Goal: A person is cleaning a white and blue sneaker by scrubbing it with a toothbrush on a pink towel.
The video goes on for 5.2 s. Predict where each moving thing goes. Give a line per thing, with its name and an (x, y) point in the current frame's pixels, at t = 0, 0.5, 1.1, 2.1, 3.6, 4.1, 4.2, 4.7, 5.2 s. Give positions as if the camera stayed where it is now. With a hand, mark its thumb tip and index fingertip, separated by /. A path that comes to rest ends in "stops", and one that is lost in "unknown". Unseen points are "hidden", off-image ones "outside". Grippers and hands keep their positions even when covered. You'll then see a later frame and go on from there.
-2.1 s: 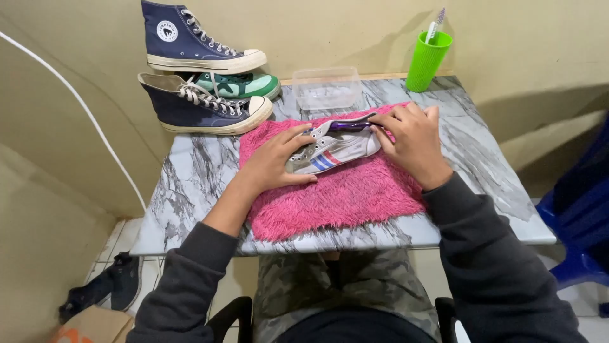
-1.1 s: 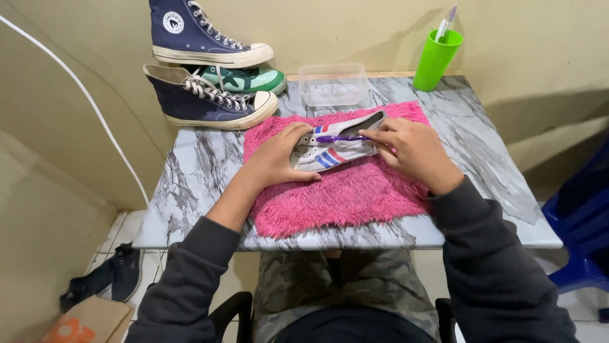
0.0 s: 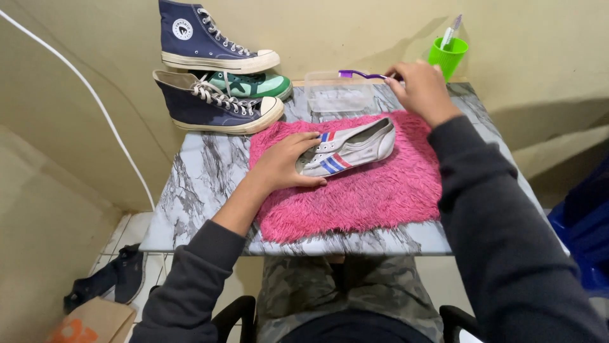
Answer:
purple toothbrush: (375, 76) (366, 90) (381, 122) (378, 125) (372, 139) (392, 130) (391, 125) (381, 130) (380, 123)
left hand: (324, 185)/(321, 139) (324, 186)/(321, 139) (323, 185)/(322, 144) (323, 185)/(321, 143) (323, 185)/(321, 143) (326, 184)/(323, 150) (326, 183)/(322, 153) (323, 185)/(325, 144) (322, 185)/(325, 138)
right hand: (385, 80)/(387, 77) (375, 88)/(374, 85) (396, 126)/(386, 118) (393, 133)/(381, 127) (388, 147)/(371, 139) (411, 134)/(391, 127) (414, 126)/(399, 121) (393, 131)/(385, 126) (391, 124)/(381, 117)

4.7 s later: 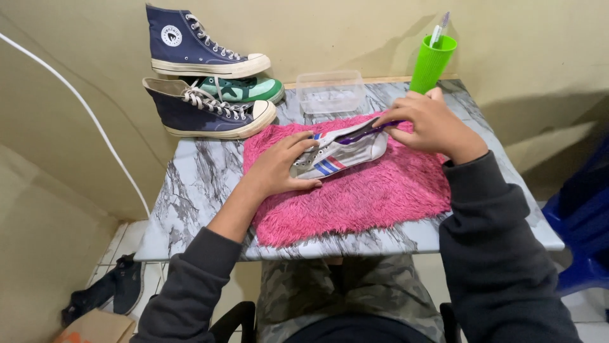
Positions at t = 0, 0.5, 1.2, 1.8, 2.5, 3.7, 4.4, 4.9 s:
purple toothbrush: (373, 131) (373, 123) (369, 138) (409, 123) (391, 145) (383, 145) (371, 150) (378, 125)
right hand: (386, 131)/(377, 126) (383, 124)/(373, 118) (380, 142)/(369, 136) (420, 125)/(416, 120) (404, 147)/(396, 142) (395, 151)/(383, 145) (384, 151)/(383, 149) (390, 132)/(392, 128)

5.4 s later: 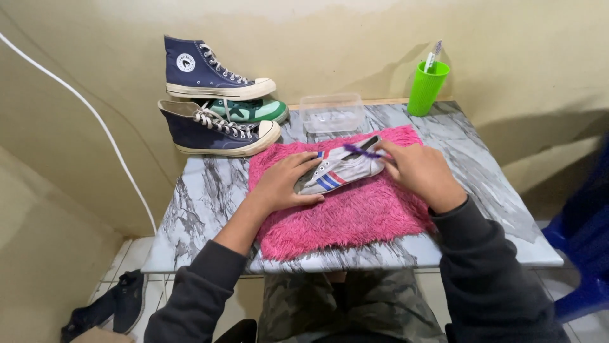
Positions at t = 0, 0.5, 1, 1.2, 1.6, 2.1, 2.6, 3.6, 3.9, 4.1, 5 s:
purple toothbrush: (375, 155) (370, 153) (370, 152) (367, 156) (364, 150) (391, 159) (375, 148) (366, 144) (369, 146) (372, 136) (366, 152)
left hand: (321, 202)/(321, 162) (320, 202)/(320, 163) (320, 202)/(320, 164) (321, 203)/(320, 164) (321, 202)/(320, 164) (322, 199)/(322, 162) (321, 202)/(323, 168) (322, 202)/(325, 172) (321, 203)/(324, 168) (321, 206)/(322, 150) (323, 198)/(314, 172)
right hand: (381, 162)/(377, 149) (379, 160)/(371, 155) (381, 160)/(372, 154) (374, 166)/(367, 162) (375, 154)/(369, 155) (410, 159)/(398, 159) (388, 145)/(390, 140) (377, 145)/(378, 139) (382, 143)/(380, 139) (384, 137)/(381, 132) (381, 156)/(374, 149)

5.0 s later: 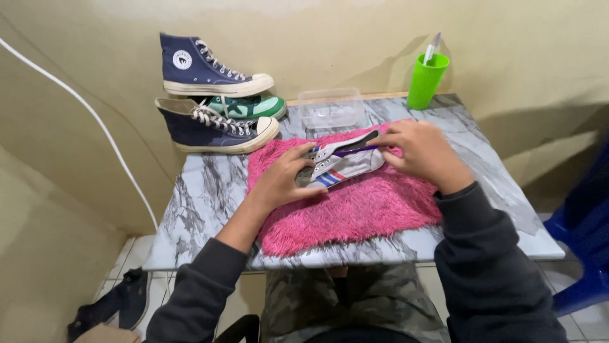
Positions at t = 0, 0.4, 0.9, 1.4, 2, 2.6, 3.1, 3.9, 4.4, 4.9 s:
purple toothbrush: (365, 148) (370, 137) (372, 142) (355, 140) (359, 132) (352, 160) (358, 158) (373, 141) (373, 137) (351, 153)
left hand: (323, 194)/(314, 168) (317, 172)/(315, 168) (316, 172)/(318, 169) (317, 175)/(319, 166) (319, 180)/(321, 173) stops
right hand: (380, 151)/(374, 144) (389, 138)/(380, 133) (389, 144)/(385, 138) (370, 140)/(366, 136) (377, 136)/(371, 131) (371, 167)/(359, 160) (371, 172)/(365, 166) (388, 149)/(392, 152) (384, 144)/(376, 138) (365, 163)/(355, 155)

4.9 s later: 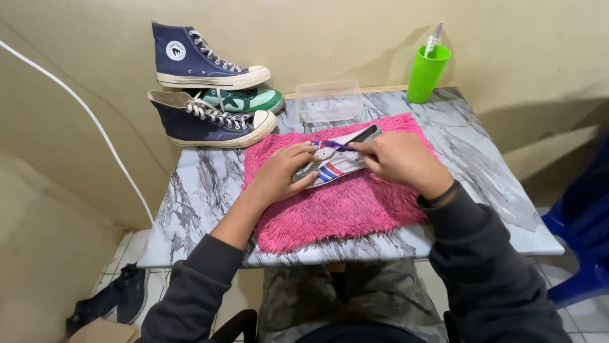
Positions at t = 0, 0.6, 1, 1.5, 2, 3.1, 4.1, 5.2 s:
purple toothbrush: (348, 148) (320, 165) (322, 160) (365, 140) (356, 152) (383, 119) (391, 131) (392, 138)
left hand: (316, 176)/(317, 163) (318, 189)/(296, 137) (321, 189)/(296, 136) (317, 183)/(325, 150) (322, 191)/(325, 152) (320, 189)/(315, 141) (317, 192)/(320, 149) (318, 191)/(320, 149)
right hand: (362, 159)/(352, 150) (338, 172)/(330, 163) (335, 171)/(326, 161) (377, 153)/(368, 145) (367, 161)/(357, 153) (394, 131)/(388, 123) (402, 143)/(388, 128) (408, 149)/(389, 140)

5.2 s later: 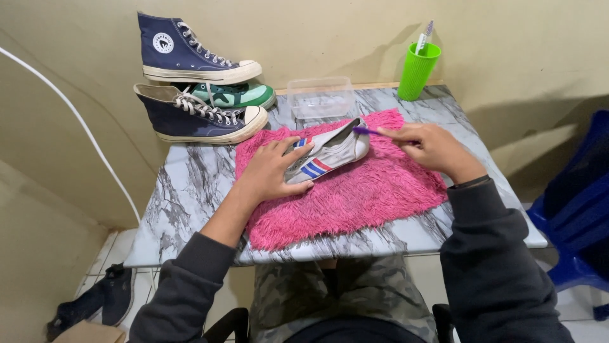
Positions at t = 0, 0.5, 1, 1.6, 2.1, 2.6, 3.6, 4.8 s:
purple toothbrush: (384, 134) (382, 141) (376, 141) (372, 135) (380, 128) (366, 156) (341, 98) (399, 131)
right hand: (400, 146)/(381, 137) (400, 152)/(385, 147) (396, 155)/(384, 155) (388, 153)/(372, 145) (388, 144)/(377, 131) (374, 165)/(357, 155) (354, 95)/(351, 97) (410, 137)/(396, 127)

